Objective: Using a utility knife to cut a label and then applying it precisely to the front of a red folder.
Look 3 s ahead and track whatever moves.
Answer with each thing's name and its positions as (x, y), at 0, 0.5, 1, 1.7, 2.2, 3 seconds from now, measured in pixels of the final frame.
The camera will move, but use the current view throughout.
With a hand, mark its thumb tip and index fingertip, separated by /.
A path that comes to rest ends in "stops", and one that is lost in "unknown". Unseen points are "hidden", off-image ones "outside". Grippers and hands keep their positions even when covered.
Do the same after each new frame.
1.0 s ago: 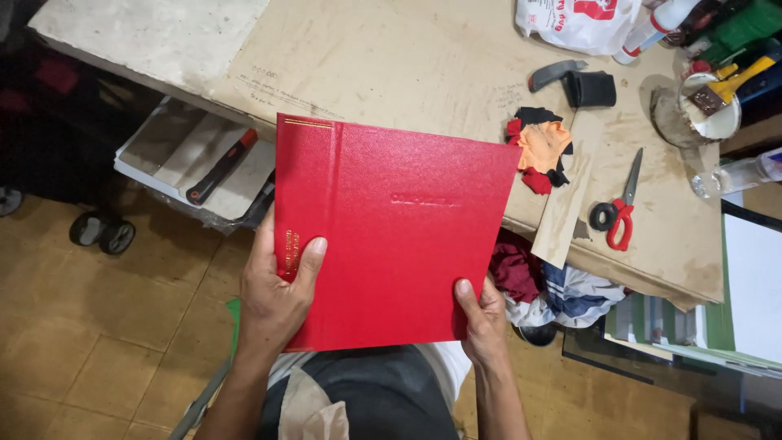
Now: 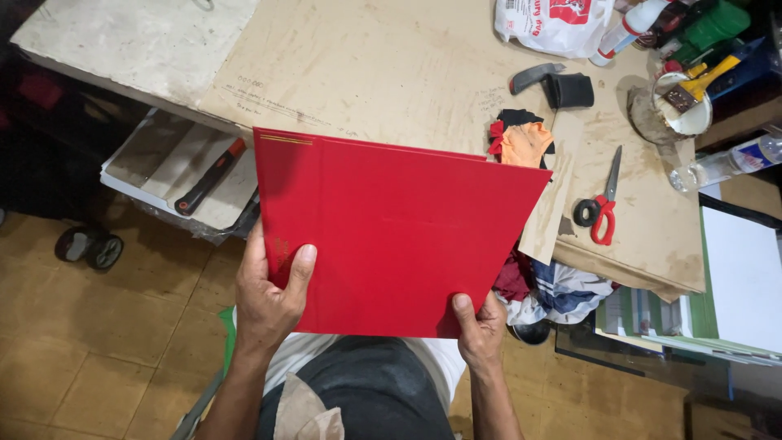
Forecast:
red hardcover folder: (393, 238) (352, 215) (377, 180) (375, 174) (378, 171) (381, 181)
orange, black and red rag: (522, 141) (522, 141) (504, 123) (420, 112) (376, 127) (403, 110)
left hand: (310, 248)/(281, 202) (295, 215)/(288, 204) (339, 167)/(334, 169) (338, 173)/(340, 181) (340, 168)/(341, 181) (346, 169)/(341, 173)
right hand: (462, 296)/(457, 282) (504, 211)/(505, 188) (500, 117)/(499, 128) (418, 119)/(414, 126) (369, 136)/(359, 143) (406, 117)/(394, 120)

